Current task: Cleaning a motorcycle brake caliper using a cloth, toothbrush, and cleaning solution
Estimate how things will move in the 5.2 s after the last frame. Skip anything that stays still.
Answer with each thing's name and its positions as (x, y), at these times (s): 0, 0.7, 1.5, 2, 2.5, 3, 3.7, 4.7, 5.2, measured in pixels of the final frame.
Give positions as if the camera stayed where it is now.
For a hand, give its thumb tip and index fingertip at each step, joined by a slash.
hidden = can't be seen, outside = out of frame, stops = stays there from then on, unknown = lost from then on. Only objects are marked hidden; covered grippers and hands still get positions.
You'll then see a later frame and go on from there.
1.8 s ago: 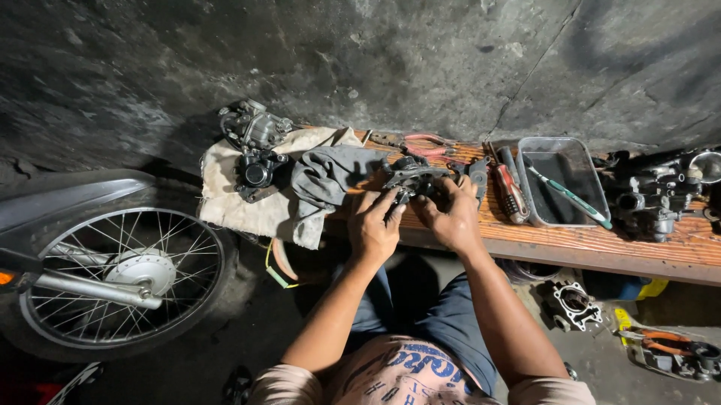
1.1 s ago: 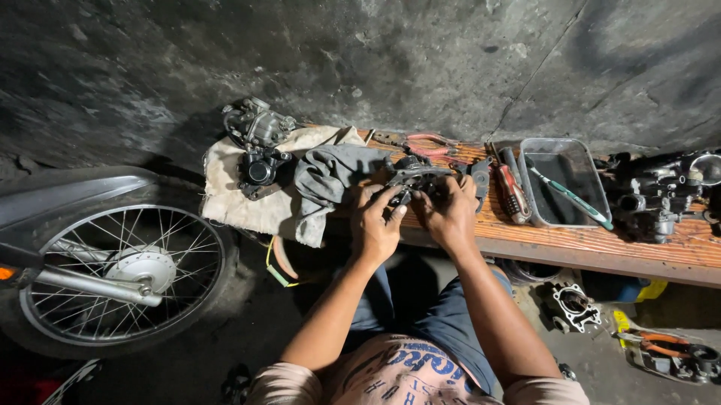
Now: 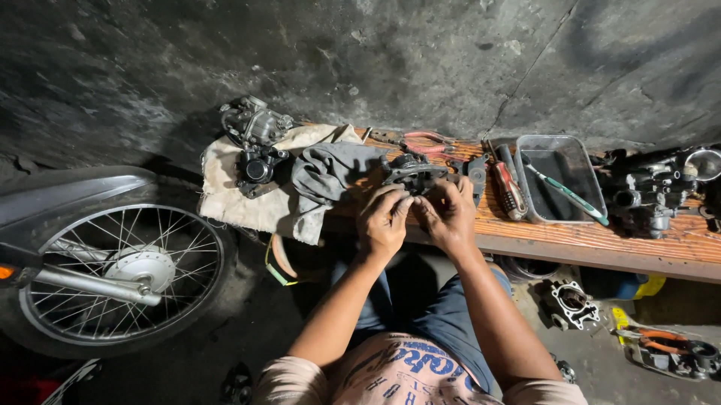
left hand: (413, 194)/(409, 193) (421, 220)/(420, 202) (422, 218)/(422, 214) (414, 198)/(384, 158) (415, 200)/(392, 144) (396, 192)/(383, 166) (400, 191)/(380, 156) (409, 190)/(397, 163) (409, 190)/(397, 169)
right hand: (416, 198)/(429, 186) (434, 193)/(437, 190) (435, 223)/(435, 216) (459, 198)/(463, 187) (463, 207)/(464, 186) (431, 213)/(439, 172) (429, 210)/(441, 184) (418, 199)/(442, 188) (420, 197)/(441, 188)

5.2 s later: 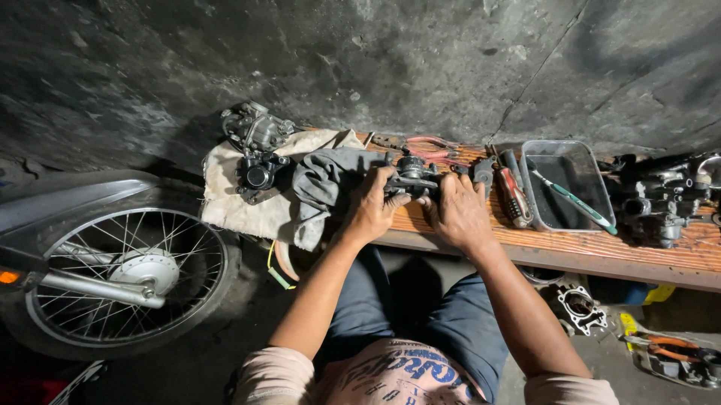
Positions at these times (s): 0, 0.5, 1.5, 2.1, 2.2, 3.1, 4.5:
dark metal caliper mounting bracket: (419, 185) (416, 190) (434, 208) (457, 201) (457, 202) (470, 196) (470, 195)
left hand: (412, 198)/(400, 177) (409, 193)/(394, 183) (424, 220)/(411, 195) (420, 212)/(435, 213) (420, 210)/(435, 213) (439, 208)/(452, 210) (436, 213)/(449, 210)
right hand: (423, 204)/(444, 195) (421, 204)/(443, 197) (454, 203)/(462, 184) (468, 198)/(478, 185) (469, 191)/(479, 180) (484, 176)/(492, 171) (493, 158)/(497, 153)

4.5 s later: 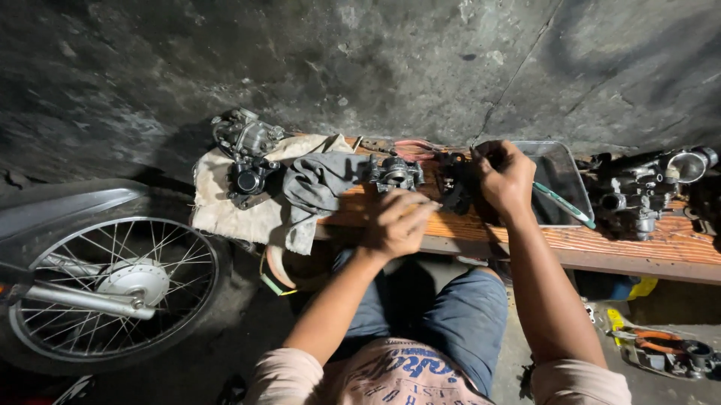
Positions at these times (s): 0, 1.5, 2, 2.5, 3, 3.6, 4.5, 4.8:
left hand: (424, 211)/(436, 208) (391, 183)/(375, 147) (386, 180)/(376, 149) (375, 177)/(369, 152) (373, 171)/(368, 154) (372, 177)/(373, 175) (399, 215)/(393, 163) (402, 207)/(387, 159)
right hand: (477, 158)/(480, 154) (414, 183)/(419, 174) (405, 179)/(406, 169) (403, 179)/(406, 171) (413, 192)/(412, 182) (386, 198)/(398, 181) (423, 219)/(423, 193) (423, 216)/(426, 191)

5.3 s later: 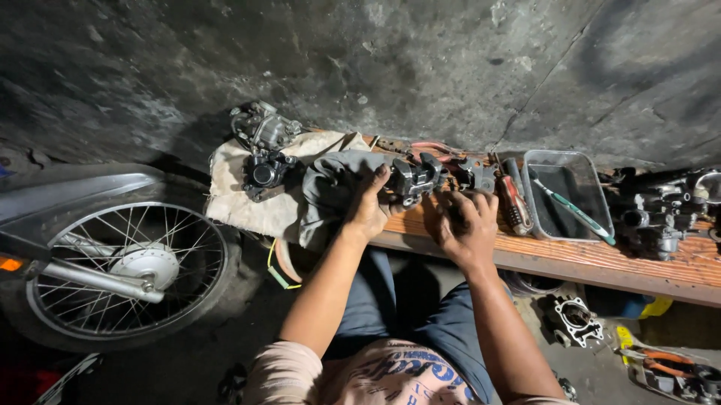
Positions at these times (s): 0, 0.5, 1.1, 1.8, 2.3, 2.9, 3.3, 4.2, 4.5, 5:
black brake caliper body: (411, 181) (407, 179) (417, 181) (404, 179) (410, 186) (399, 182) (397, 182) (382, 170) (374, 170) (376, 174)
red-handled pliers: (419, 150) (419, 150) (419, 150) (419, 150) (419, 150) (414, 150) (419, 144) (465, 165) (446, 179) (426, 186)
left hand: (388, 164)/(398, 173) (379, 159)/(400, 172) (388, 159)/(405, 174) (401, 166)/(381, 141) (420, 207)/(398, 161) (415, 202)/(389, 158) (414, 200)/(385, 160) (399, 185)/(361, 155) (399, 187)/(350, 162) (398, 185)/(354, 173)
right hand: (445, 213)/(448, 193) (446, 215)/(447, 198) (435, 205)/(444, 193) (434, 203)/(441, 195) (444, 170)/(447, 169) (429, 170)/(438, 162) (439, 155)/(442, 138) (469, 177)/(464, 152) (440, 215)/(446, 199) (428, 221)/(438, 207)

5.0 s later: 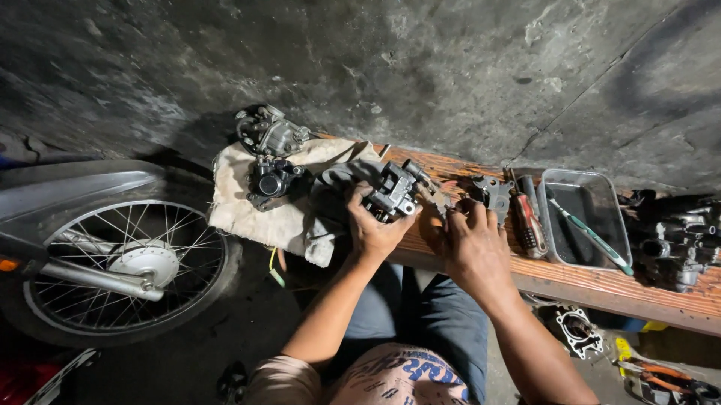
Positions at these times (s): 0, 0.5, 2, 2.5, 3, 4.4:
red-handled pliers: (442, 204) (439, 203) (441, 202) (444, 201) (466, 175) (434, 163)
left hand: (414, 203)/(368, 189) (413, 205)/(370, 197) (417, 212)/(375, 194) (419, 207)/(383, 186) (423, 207)/(386, 183) (400, 198)/(376, 176)
right hand: (442, 241)/(453, 226) (436, 238)/(451, 225) (449, 226)/(458, 221) (450, 224)/(457, 215) (471, 201)/(476, 195) (446, 189)/(448, 169)

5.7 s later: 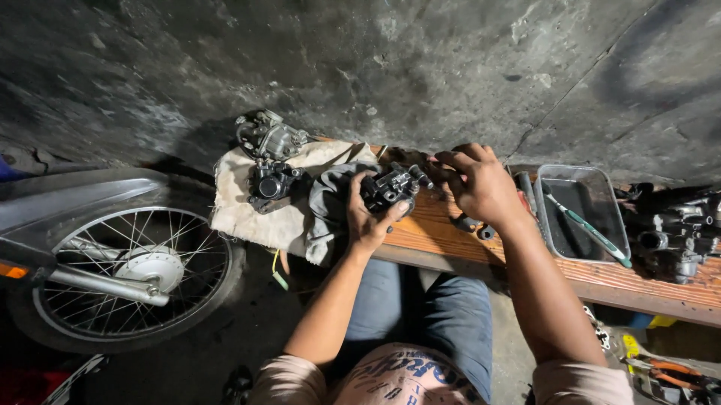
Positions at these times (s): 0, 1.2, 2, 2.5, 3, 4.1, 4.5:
black brake caliper body: (391, 189) (422, 187) (487, 156) (483, 163) (479, 164) (495, 162) (505, 161)
clear plastic tub: (581, 214) (581, 214) (575, 212) (556, 207) (545, 206) (516, 204) (515, 203)
green and white toothbrush: (588, 230) (588, 230) (571, 218) (553, 213) (543, 211) (519, 211) (516, 207)
left hand: (398, 203)/(372, 175) (437, 209)/(416, 166) (494, 180)/(475, 135) (495, 187)/(472, 141) (491, 187)/(468, 141) (505, 189)/(492, 137) (508, 187)/(498, 135)
right hand: (449, 177)/(442, 162) (459, 204)/(464, 191) (614, 223)/(611, 227) (591, 215)/(591, 197) (579, 209)/(579, 193) (548, 210)/(549, 202) (526, 225)/(531, 211)

